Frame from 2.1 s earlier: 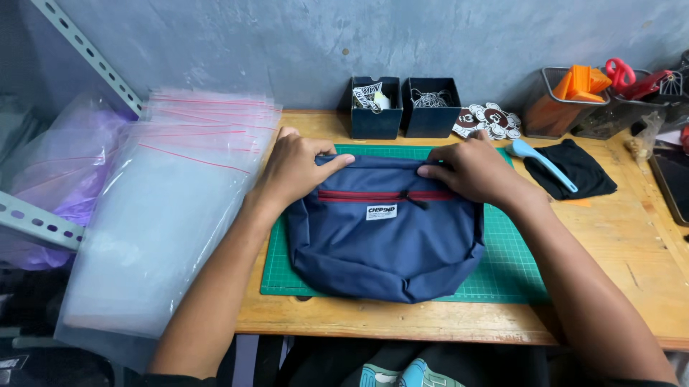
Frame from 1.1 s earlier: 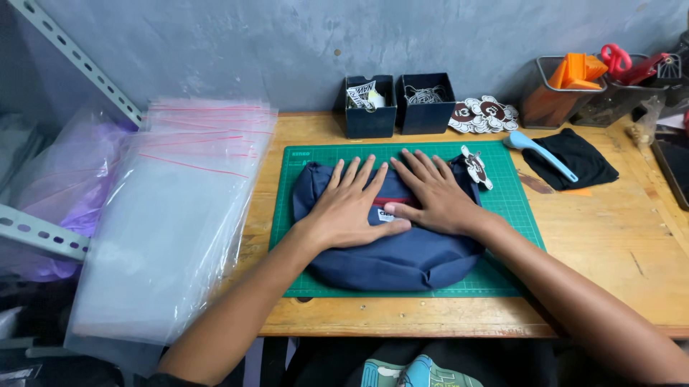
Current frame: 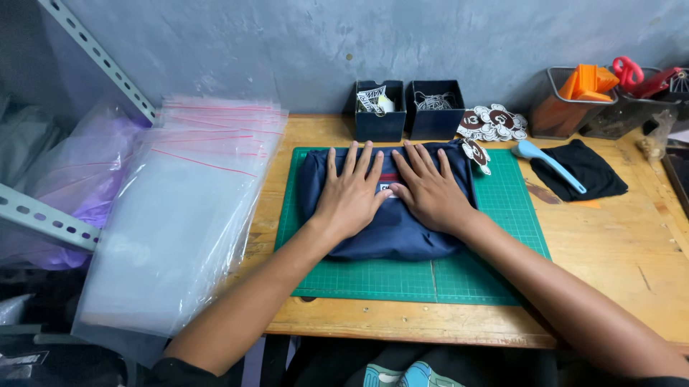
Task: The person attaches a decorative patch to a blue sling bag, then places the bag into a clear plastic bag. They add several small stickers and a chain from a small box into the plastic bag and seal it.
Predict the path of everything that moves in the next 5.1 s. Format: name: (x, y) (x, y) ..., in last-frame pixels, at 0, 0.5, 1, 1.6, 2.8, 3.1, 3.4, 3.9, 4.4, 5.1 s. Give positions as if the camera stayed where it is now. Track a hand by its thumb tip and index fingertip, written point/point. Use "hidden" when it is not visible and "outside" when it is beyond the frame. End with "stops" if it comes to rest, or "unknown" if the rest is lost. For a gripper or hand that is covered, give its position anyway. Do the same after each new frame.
clear zip plastic bag: (167, 239) (167, 239) (167, 239) (167, 239) (167, 239) (162, 244) (160, 242) (241, 201) (252, 206) (252, 209)
left hand: (387, 193)/(381, 155) (410, 268)/(387, 182) (406, 225)/(390, 172) (411, 237)/(390, 171) (300, 182)/(296, 181) (248, 195)/(245, 189) (237, 186)/(251, 191) (338, 181)/(331, 199) (329, 181)/(330, 209) (342, 187)/(331, 195)
right hand: (390, 186)/(393, 154) (384, 217)/(392, 182) (391, 205)/(394, 171) (388, 202)/(394, 170) (380, 201)/(379, 168) (336, 191)/(326, 167) (338, 200)/(329, 184) (363, 157)/(350, 160) (343, 191)/(344, 188) (335, 190)/(331, 197)

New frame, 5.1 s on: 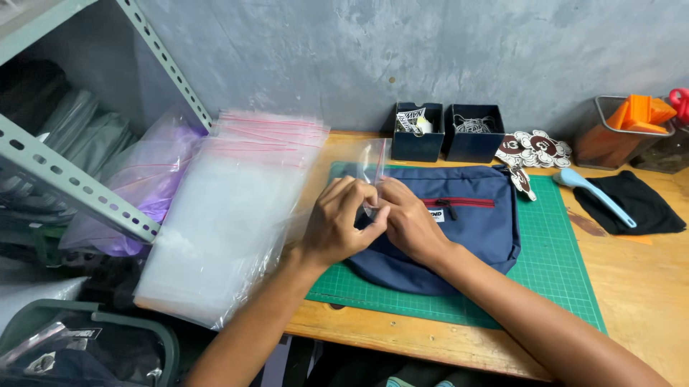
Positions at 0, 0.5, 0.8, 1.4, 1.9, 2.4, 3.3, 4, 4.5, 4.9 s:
navy sling bag with red zipper: (435, 228) (435, 228) (422, 225) (429, 249) (425, 220) (437, 202) (430, 230) (402, 222) (398, 222) (388, 220)
clear zip plastic bag: (301, 215) (285, 178) (285, 177) (281, 169) (308, 173) (336, 172) (340, 186) (318, 179) (320, 176) (327, 183)
bear-shaped tag: (521, 182) (521, 182) (521, 182) (524, 191) (533, 190) (542, 188) (536, 194) (517, 197) (498, 193) (489, 201)
left hand: (382, 202)/(372, 209) (330, 174)/(351, 188) (305, 171)/(316, 158) (316, 185)/(312, 139) (333, 187)/(367, 157) (355, 215)/(398, 201) (363, 250)/(383, 234) (346, 253)/(361, 231) (341, 251)/(379, 231) (354, 252)/(375, 249)
right hand: (373, 204)/(368, 211) (333, 178)/(341, 96) (353, 191)/(347, 192) (416, 207)/(417, 203) (425, 169)/(421, 167) (441, 145)/(435, 127) (413, 193)/(420, 165) (405, 199)/(430, 187) (413, 215)/(412, 150) (401, 196)/(414, 185)

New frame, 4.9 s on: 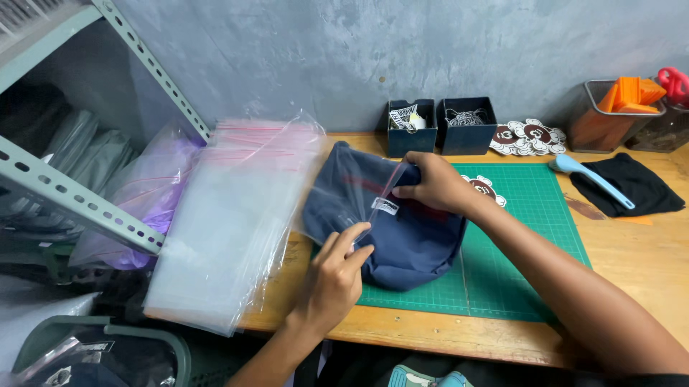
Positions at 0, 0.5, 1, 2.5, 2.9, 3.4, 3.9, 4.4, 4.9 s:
navy sling bag with red zipper: (383, 217) (364, 211) (373, 208) (356, 204) (358, 202) (358, 199) (369, 195) (366, 208) (367, 205)
clear zip plastic bag: (318, 185) (314, 189) (334, 189) (347, 198) (356, 202) (360, 199) (380, 198) (377, 210) (376, 207)
bear-shaped tag: (482, 191) (460, 188) (483, 196) (430, 201) (430, 186) (423, 195) (426, 193) (447, 206) (422, 200)
left hand: (349, 250)/(370, 246) (362, 258)/(381, 256) (371, 254)/(386, 224) (395, 242)/(422, 199) (400, 250)/(430, 203) (404, 249)/(437, 200) (421, 267)/(461, 217) (431, 266)/(459, 218) (432, 263)/(459, 214)
right hand: (394, 193)/(407, 181) (380, 187)/(391, 170) (467, 193)/(457, 180) (414, 185)/(413, 183) (417, 186)/(417, 187) (415, 191)/(416, 196) (410, 189)/(422, 195) (441, 202)/(458, 235) (429, 211)/(442, 237)

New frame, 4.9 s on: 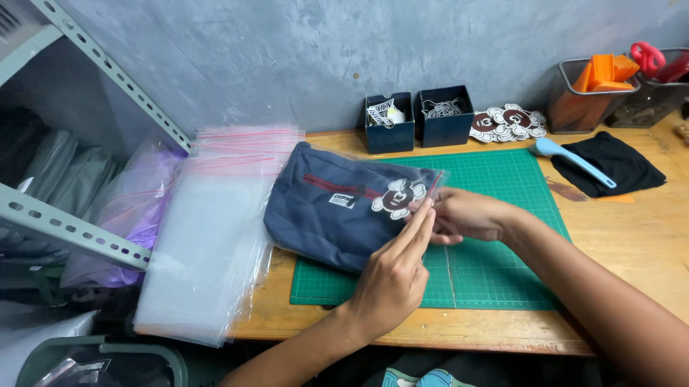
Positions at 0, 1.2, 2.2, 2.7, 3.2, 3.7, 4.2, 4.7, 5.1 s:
navy sling bag with red zipper: (344, 207) (350, 213) (351, 216) (360, 220) (363, 230) (360, 230) (356, 230) (356, 228) (361, 227)
clear zip plastic bag: (353, 209) (358, 214) (360, 216) (373, 218) (378, 229) (375, 226) (371, 225) (370, 224) (376, 225)
bear-shaped tag: (398, 198) (410, 193) (408, 180) (422, 174) (408, 182) (408, 181) (402, 181) (407, 181) (417, 187)
left hand: (411, 261)/(432, 211) (425, 280)/(460, 250) (461, 263)/(442, 205) (431, 148)/(405, 161) (437, 161)/(426, 170) (431, 159)/(428, 158) (432, 141)/(436, 143) (432, 138)/(436, 141) (443, 145)/(446, 145)
right hand: (409, 207)/(422, 233) (434, 189)/(443, 184) (438, 172)/(425, 187) (442, 175)/(444, 168) (443, 172)/(441, 164) (433, 195)/(439, 184) (435, 207)/(447, 220) (439, 214)/(459, 230) (446, 154)/(448, 155)

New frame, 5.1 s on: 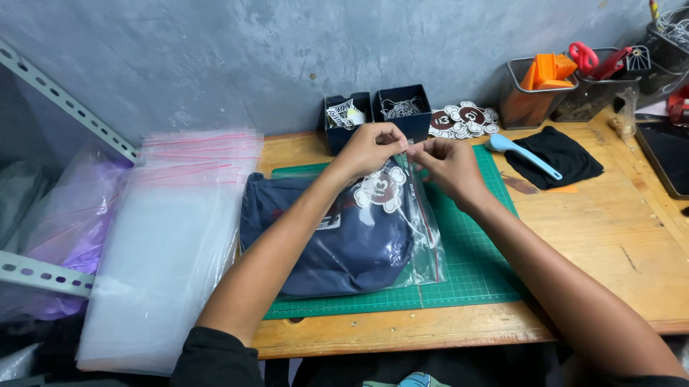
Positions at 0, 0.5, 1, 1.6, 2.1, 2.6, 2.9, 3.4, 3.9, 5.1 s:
bear-shaped tag: (381, 188) (384, 188) (386, 188) (390, 191) (394, 188) (390, 187) (385, 188) (385, 188) (390, 193) (390, 202)
left hand: (404, 146)/(408, 145) (409, 148)/(413, 149) (407, 146)/(412, 145) (406, 148)/(411, 148) (411, 143)/(411, 145) (409, 144)/(411, 145) (410, 147)/(412, 146) (405, 147)/(410, 148) (411, 150)/(416, 148) (338, 143)/(329, 131)
right hand: (407, 155)/(410, 156) (413, 154)/(411, 160) (413, 152)/(411, 158) (414, 154)/(415, 163) (415, 163)/(415, 169) (412, 160)/(412, 164) (412, 160)/(411, 164) (411, 168)/(413, 167) (414, 157)/(414, 160) (427, 153)/(425, 150)

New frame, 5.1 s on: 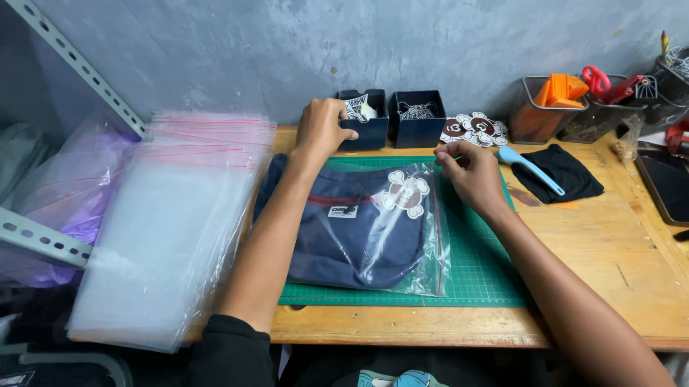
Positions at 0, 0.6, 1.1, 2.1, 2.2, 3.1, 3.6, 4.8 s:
small dark box of stickers: (362, 119) (410, 150) (391, 182) (401, 200) (401, 200) (403, 201) (402, 202) (404, 196)
left hand: (352, 138)/(344, 124) (370, 164)/(372, 152) (393, 217)/(377, 149) (396, 238)/(404, 183) (397, 236)/(399, 186) (399, 236)/(395, 197) (401, 243)/(393, 201) (401, 231)/(392, 197)
right hand: (440, 156)/(438, 153) (413, 195)/(445, 106) (430, 210)/(409, 135) (417, 185)/(404, 178) (417, 182)/(404, 174) (404, 192)/(407, 184) (404, 197)/(413, 188) (474, 150)/(477, 160)

